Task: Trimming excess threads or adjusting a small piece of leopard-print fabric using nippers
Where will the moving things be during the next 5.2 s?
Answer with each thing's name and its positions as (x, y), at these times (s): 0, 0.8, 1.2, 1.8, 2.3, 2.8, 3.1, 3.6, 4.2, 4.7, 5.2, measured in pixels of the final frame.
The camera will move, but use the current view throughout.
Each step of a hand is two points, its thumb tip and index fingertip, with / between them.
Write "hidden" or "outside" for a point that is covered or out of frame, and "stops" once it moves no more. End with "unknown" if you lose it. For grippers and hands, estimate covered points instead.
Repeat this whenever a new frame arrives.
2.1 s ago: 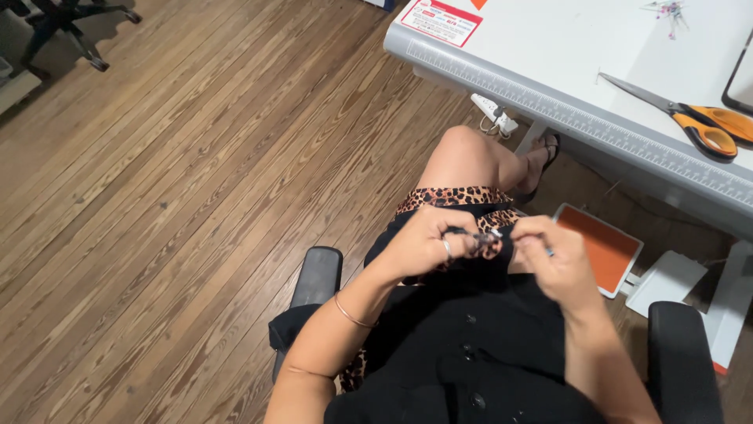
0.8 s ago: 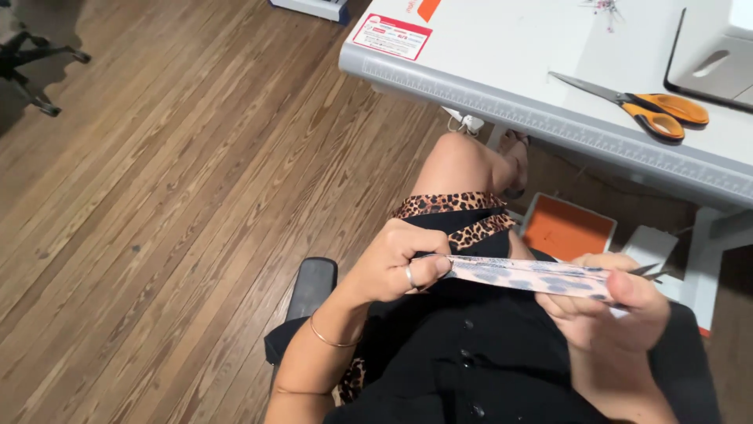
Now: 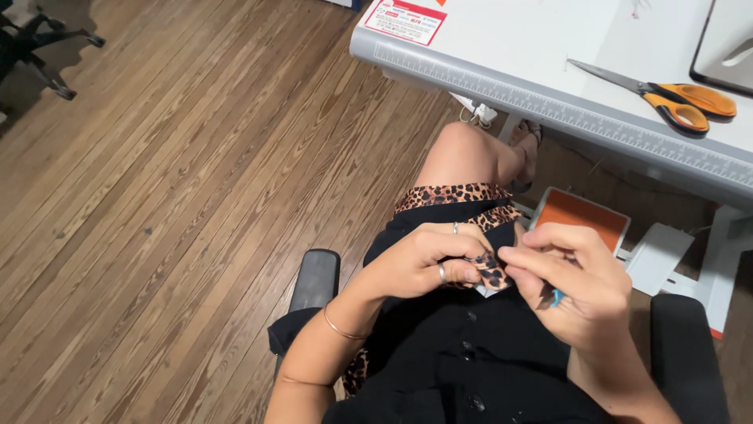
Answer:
black garment with leopard-print trim: (476, 250) (486, 243) (476, 240) (481, 240) (461, 233) (469, 238) stops
blue thread nippers: (557, 297) (622, 262) (652, 246) (665, 250) (673, 253) (536, 236) (551, 218) (560, 220) (608, 224) (548, 250) hidden
left hand: (480, 274)/(495, 278) (495, 270)/(478, 275) (480, 252)/(481, 256) (477, 252)/(466, 258) (455, 217)/(443, 224) (448, 247)/(479, 241) (445, 247)/(477, 244) (458, 257)/(446, 263) (459, 244)/(469, 241) (476, 248)/(480, 251) (471, 250)/(480, 252)
right hand: (515, 259)/(509, 250) (536, 253)/(530, 260) (641, 218)/(652, 221) (517, 259)/(507, 266) (696, 197)/(653, 217) (484, 241)/(481, 208) (543, 204)/(535, 211) (537, 203)/(530, 212) (587, 196)/(572, 190) (527, 230)/(520, 234) (522, 236)/(513, 242)

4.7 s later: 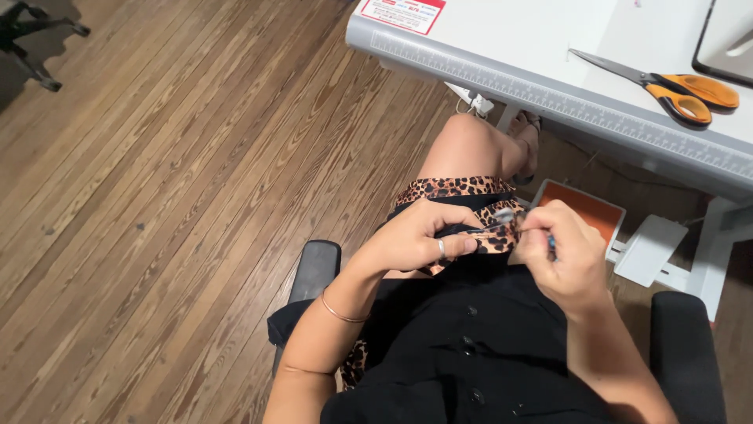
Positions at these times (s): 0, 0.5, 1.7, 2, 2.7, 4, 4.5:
black garment with leopard-print trim: (473, 232) (469, 231) (449, 223) (444, 229) (450, 223) (448, 230) (439, 235)
blue thread nippers: (551, 244) hidden hidden (546, 230) hidden hidden (660, 217)
left hand: (478, 242)/(482, 245) (473, 244)/(482, 246) (444, 213)/(443, 219) (434, 219)/(442, 222) (458, 240)/(457, 236) (439, 215)/(443, 217) (427, 225)/(435, 224)
right hand: (530, 223)/(522, 227) (524, 230)/(515, 236) (465, 237)/(446, 241) (548, 211)/(536, 225) (458, 228)/(459, 234) (662, 214)/(647, 205) (644, 203)/(629, 194)

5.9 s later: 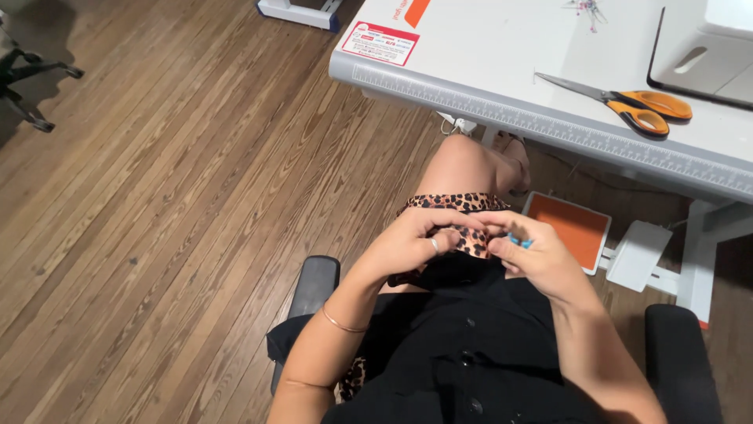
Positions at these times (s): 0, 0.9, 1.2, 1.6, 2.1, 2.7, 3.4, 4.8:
black garment with leopard-print trim: (465, 244) (458, 244) (447, 251) (444, 250) (439, 256) (453, 243) (438, 247) (438, 259)
blue thread nippers: (518, 240) (534, 278) (503, 275) (540, 252) (493, 272) (496, 291) (653, 228) hidden
left hand: (463, 238)/(482, 226) (465, 255)/(461, 251) (463, 267)/(455, 266) (455, 269)/(451, 268) (454, 272)/(446, 273) (464, 277)/(462, 284) (422, 227)/(418, 227) (447, 262)/(447, 254)
right hand: (489, 243)/(480, 219) (492, 244)/(485, 241) (465, 246)/(458, 253) (512, 242)/(505, 251) (459, 250)/(452, 252) (469, 288)/(460, 297) (635, 213)/(644, 240) (443, 251)/(416, 236)

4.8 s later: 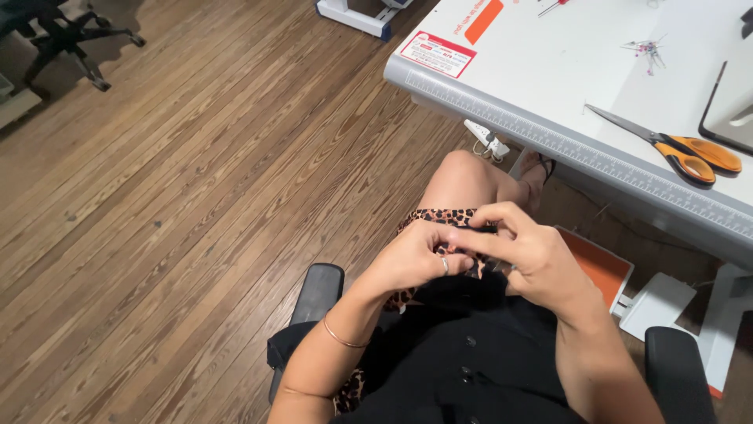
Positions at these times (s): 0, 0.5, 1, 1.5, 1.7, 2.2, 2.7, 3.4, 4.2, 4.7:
black garment with leopard-print trim: (465, 261) (479, 243) (468, 255) (482, 252) (486, 254) (490, 258) (489, 260) (472, 255) (473, 244) (475, 242)
blue thread nippers: hidden (516, 283) (605, 262) (535, 257) (560, 256) (557, 263) (577, 278) (721, 296) (523, 251) (521, 254)
left hand: (472, 267)/(473, 259) (482, 272)/(476, 271) (468, 236)/(463, 239) (485, 245)/(482, 243) (486, 248)/(482, 246) (499, 251)/(496, 262) (491, 259)/(484, 269) (470, 230)/(471, 238) (485, 243)/(490, 236) (484, 244)/(489, 236)
right hand: (473, 253)/(450, 234) (483, 270)/(469, 284) (584, 247)/(574, 239) (505, 238)/(498, 238) (537, 237)/(530, 236) (541, 257)/(538, 257) (563, 270)/(559, 266) (694, 271)/(727, 246) (500, 248)/(522, 234) (501, 254)/(522, 240)

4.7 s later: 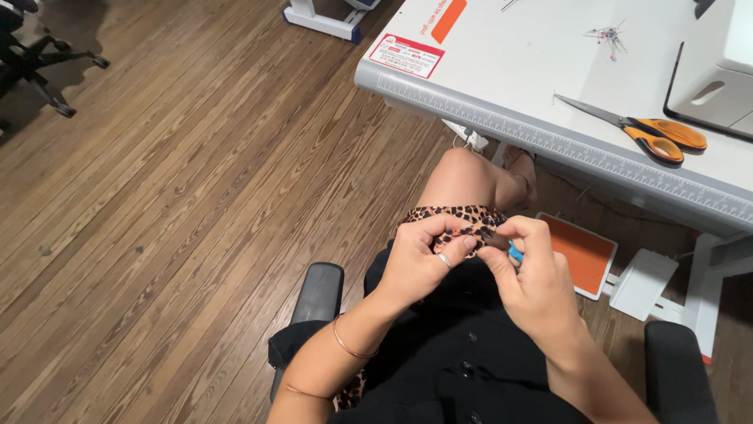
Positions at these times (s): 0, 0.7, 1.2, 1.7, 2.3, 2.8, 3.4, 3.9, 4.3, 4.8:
black garment with leopard-print trim: (461, 239) (465, 238) (467, 237) (477, 245) (472, 246) (474, 247) (469, 249) (475, 249) (463, 248) (460, 256)
blue thread nippers: (507, 247) (509, 247) (509, 250) (523, 244) (523, 265) (537, 276) (570, 256) (523, 265) (504, 292) (696, 271)
left hand: (470, 241)/(475, 232) (472, 243)/(477, 234) (477, 244)/(480, 238) (484, 256)/(486, 250) (477, 255)/(478, 252) (481, 256)/(480, 256) (469, 253)/(458, 259) (475, 254)/(473, 257) (463, 252)/(468, 255) (467, 236)/(471, 233)
right hand: (488, 249)/(507, 233) (490, 248)/(509, 235) (490, 250)/(508, 237) (515, 229)/(535, 215) (490, 244)/(484, 236) (502, 244)/(490, 245) (553, 229)/(535, 227) (498, 240)/(484, 245) (481, 282)/(475, 289) (664, 255)/(696, 220)

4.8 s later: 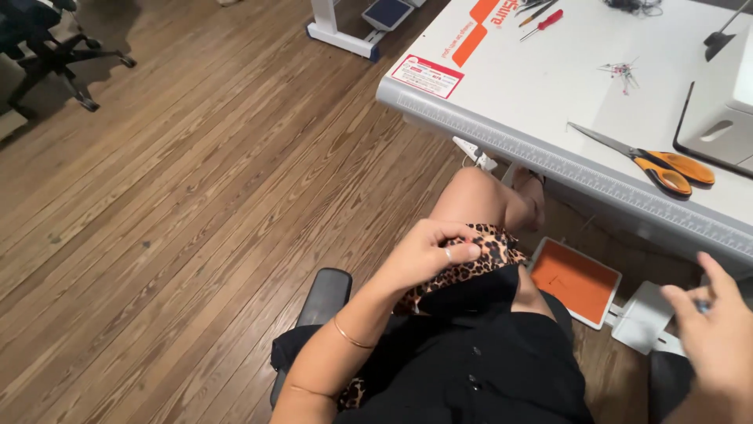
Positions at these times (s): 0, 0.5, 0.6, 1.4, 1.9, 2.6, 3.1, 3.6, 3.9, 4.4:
blue thread nippers: (702, 305) (540, 295) (522, 302) (530, 300) (527, 300) (532, 293) (524, 283) (598, 263) (574, 255) (547, 252)
left hand: (479, 251)/(483, 249) (490, 260)/(480, 267) (489, 259)/(477, 265) (491, 269)/(486, 270) (493, 268)/(484, 270) (480, 255)/(479, 253) (486, 264)/(483, 261) (478, 261)/(466, 267) (482, 256)/(472, 263) (480, 248)/(482, 242)
right hand: (671, 287)/(704, 254) (518, 289)/(507, 286) (499, 296)/(491, 297) (506, 290)/(499, 292) (504, 294)/(496, 292) (504, 285)/(498, 281) (496, 250)/(489, 247) (578, 240)/(569, 234) (564, 255)/(577, 224) (546, 245)/(534, 235)

